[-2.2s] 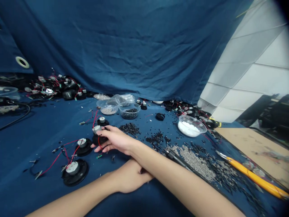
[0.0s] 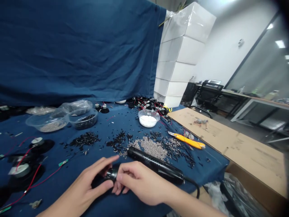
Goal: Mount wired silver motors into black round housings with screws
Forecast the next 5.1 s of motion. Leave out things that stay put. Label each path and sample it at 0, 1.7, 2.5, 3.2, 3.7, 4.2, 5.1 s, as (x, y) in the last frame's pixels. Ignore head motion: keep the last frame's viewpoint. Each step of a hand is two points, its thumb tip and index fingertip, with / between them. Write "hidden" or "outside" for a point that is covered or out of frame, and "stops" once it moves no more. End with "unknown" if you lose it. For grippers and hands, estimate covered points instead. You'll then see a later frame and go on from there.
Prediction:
silver motor with red and black wires: hidden hidden hidden (190, 122) (189, 122) (188, 121) (183, 123)
left hand: (112, 176)/(116, 157) (113, 186)/(116, 169) (114, 186)/(117, 169) (114, 185)/(117, 168) stops

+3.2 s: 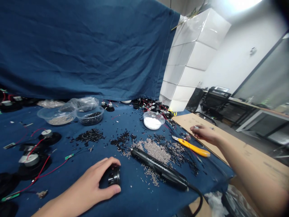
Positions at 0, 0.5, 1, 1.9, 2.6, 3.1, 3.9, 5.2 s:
silver motor with red and black wires: (196, 128) (196, 128) (195, 128) (188, 129) (196, 127) (186, 133) hidden hidden

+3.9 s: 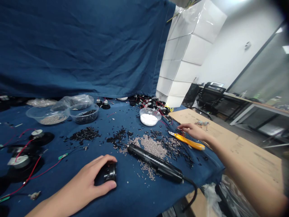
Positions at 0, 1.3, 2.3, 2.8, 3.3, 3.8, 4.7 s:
right hand: (183, 129)/(178, 130) (184, 131)/(183, 130) (185, 129)/(182, 128) (187, 128)/(192, 125) (187, 126)/(188, 126) (188, 126)/(187, 128) (184, 135)/(183, 133)

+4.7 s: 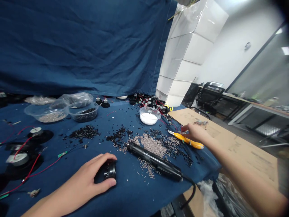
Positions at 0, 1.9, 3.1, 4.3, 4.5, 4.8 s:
empty black round housing: (109, 169) (108, 170) (109, 170) (109, 170) (110, 174) (109, 176)
silver motor with red and black wires: (186, 133) hidden (195, 128) (213, 127) (197, 132) (138, 147)
left hand: (114, 176)/(118, 162) (115, 177)/(118, 162) (115, 177)/(118, 162) (115, 177)/(118, 162) (115, 184)/(119, 163) (115, 190)/(120, 161)

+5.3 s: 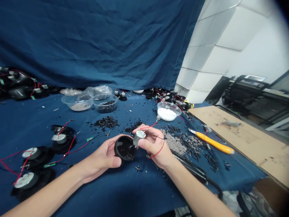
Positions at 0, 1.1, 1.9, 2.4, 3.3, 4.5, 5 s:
empty black round housing: (125, 148) (121, 153) (121, 153) (120, 153) (120, 150) (115, 143) (118, 150)
silver motor with red and black wires: (139, 138) (130, 148) (130, 150) (130, 151) (139, 142) (130, 154) (132, 145)
left hand: (125, 162)/(133, 140) (129, 174)/(132, 152) (129, 175)/(135, 152) (129, 173)/(135, 151) (131, 164)/(131, 146) (123, 151)/(122, 136) (127, 164)/(130, 143)
right hand: (136, 145)/(139, 135) (128, 157)/(127, 144) (127, 159)/(131, 144) (126, 160)/(132, 146) (140, 142)/(143, 133) (125, 162)/(126, 150) (130, 148)/(132, 138)

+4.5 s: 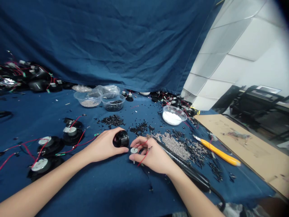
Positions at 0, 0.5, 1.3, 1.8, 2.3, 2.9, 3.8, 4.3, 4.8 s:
empty black round housing: (121, 140) (124, 147) (136, 166) stops
silver motor with red and black wires: (135, 152) (138, 144) (141, 147) (141, 148) (141, 149) (129, 140) (131, 143) (129, 145) (129, 150)
yellow utility knife: (218, 151) (218, 151) (218, 151) (218, 151) (218, 151) (218, 151) (222, 149) (210, 152) (186, 160)
left hand: (128, 148)/(128, 135) (131, 161)/(135, 141) (134, 151)/(135, 152) (134, 149)/(135, 154) (136, 150)/(135, 158) (134, 141)/(132, 140) (134, 140)/(138, 151) (130, 136)/(133, 158) (130, 138)/(131, 163)
right hand: (130, 159)/(131, 148) (136, 146)/(138, 136) (139, 137)/(140, 143) (138, 138)/(142, 144) (139, 140)/(141, 145) (134, 133)/(134, 141) (226, 155)/(226, 154) unknown

